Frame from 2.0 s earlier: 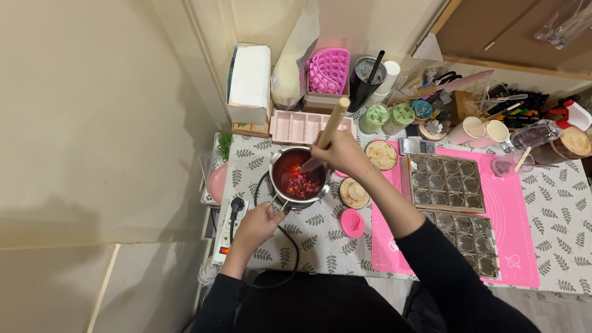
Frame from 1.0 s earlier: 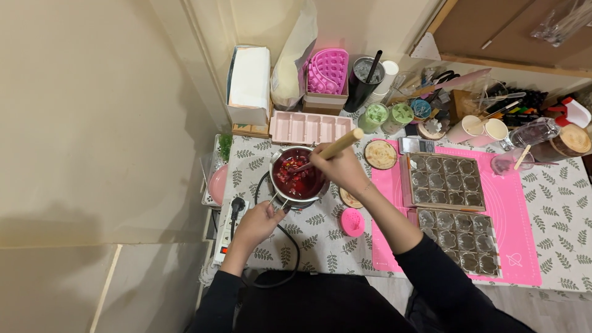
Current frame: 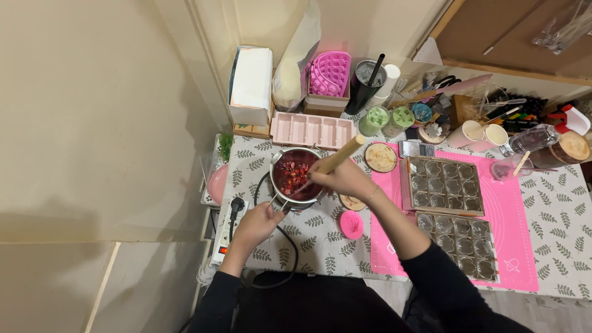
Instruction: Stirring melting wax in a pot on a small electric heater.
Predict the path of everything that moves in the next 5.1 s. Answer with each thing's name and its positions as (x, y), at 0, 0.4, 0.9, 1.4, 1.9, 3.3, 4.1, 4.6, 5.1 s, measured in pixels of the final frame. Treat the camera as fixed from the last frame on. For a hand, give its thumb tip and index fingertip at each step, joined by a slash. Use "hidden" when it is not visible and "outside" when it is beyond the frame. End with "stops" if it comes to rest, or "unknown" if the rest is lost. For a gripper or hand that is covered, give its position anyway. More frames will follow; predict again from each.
pink silicone spatula with wooden handle: (327, 165) (319, 153) (335, 162) (308, 161) (335, 157) (340, 158) (342, 155) (326, 173) (333, 164)
right hand: (313, 176)/(312, 176) (306, 159)/(306, 158) (322, 174)/(323, 174) (295, 170)/(294, 167) (323, 167)/(324, 166) (321, 167)/(324, 166) (328, 158)/(335, 163) (318, 178)/(310, 175) (318, 169)/(317, 167)

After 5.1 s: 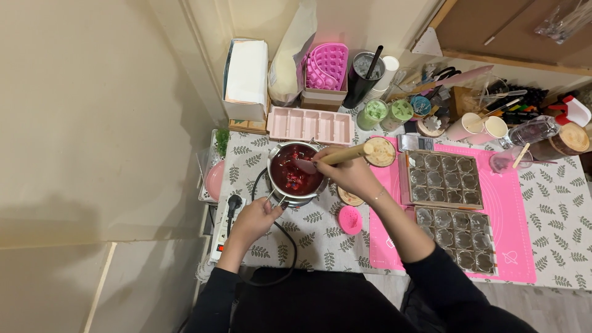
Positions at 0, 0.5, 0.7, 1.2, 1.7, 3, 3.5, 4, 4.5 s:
pink silicone spatula with wooden handle: (331, 159) (330, 150) (324, 156) (324, 156) (317, 151) (319, 145) (319, 146) (317, 152) (316, 154)
right hand: (317, 165)/(315, 163) (318, 156)/(319, 154) (313, 164)/(311, 162) (313, 163)/(312, 160) (308, 160)/(307, 158) (308, 153)/(308, 152) (310, 153)/(310, 152) (309, 160)/(312, 158) (307, 165)/(309, 162)

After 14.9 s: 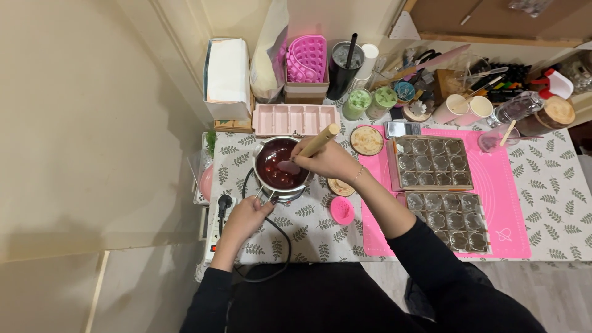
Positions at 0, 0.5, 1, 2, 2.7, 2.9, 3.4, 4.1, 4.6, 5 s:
pink silicone spatula with wooden handle: (307, 151) (307, 150) (310, 140) (299, 138) (306, 152) (306, 142) (307, 145) (309, 148) (296, 147) (300, 142)
left hand: (272, 203)/(256, 215) (272, 203)/(257, 216) (279, 205)/(268, 219) (283, 201)/(275, 221) (286, 204)/(274, 221) stops
right hand: (298, 160)/(296, 159) (297, 157)/(294, 155) (298, 147)/(293, 145) (291, 148)/(289, 149) (299, 160)/(295, 159) (299, 155)/(298, 156) (300, 157)/(297, 159) (301, 160)/(299, 163) (294, 160)/(294, 159) (293, 156)/(292, 156)

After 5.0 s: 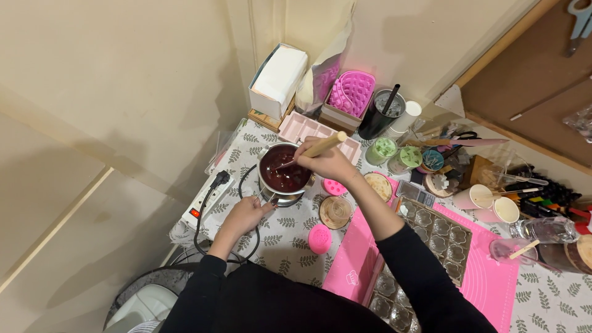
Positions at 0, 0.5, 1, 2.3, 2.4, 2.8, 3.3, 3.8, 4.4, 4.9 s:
pink silicone spatula with wooden handle: (311, 153) (317, 159) (317, 156) (325, 156) (328, 154) (307, 156) (315, 150) (313, 153) stops
right hand: (299, 161)/(298, 161) (305, 164)/(304, 164) (307, 161)/(306, 158) (315, 160)/(315, 160) (316, 157)/(316, 157) (298, 159)/(298, 159) (304, 154)/(309, 156) (303, 157)/(310, 158) (299, 156)/(306, 157) (302, 159)/(309, 161)

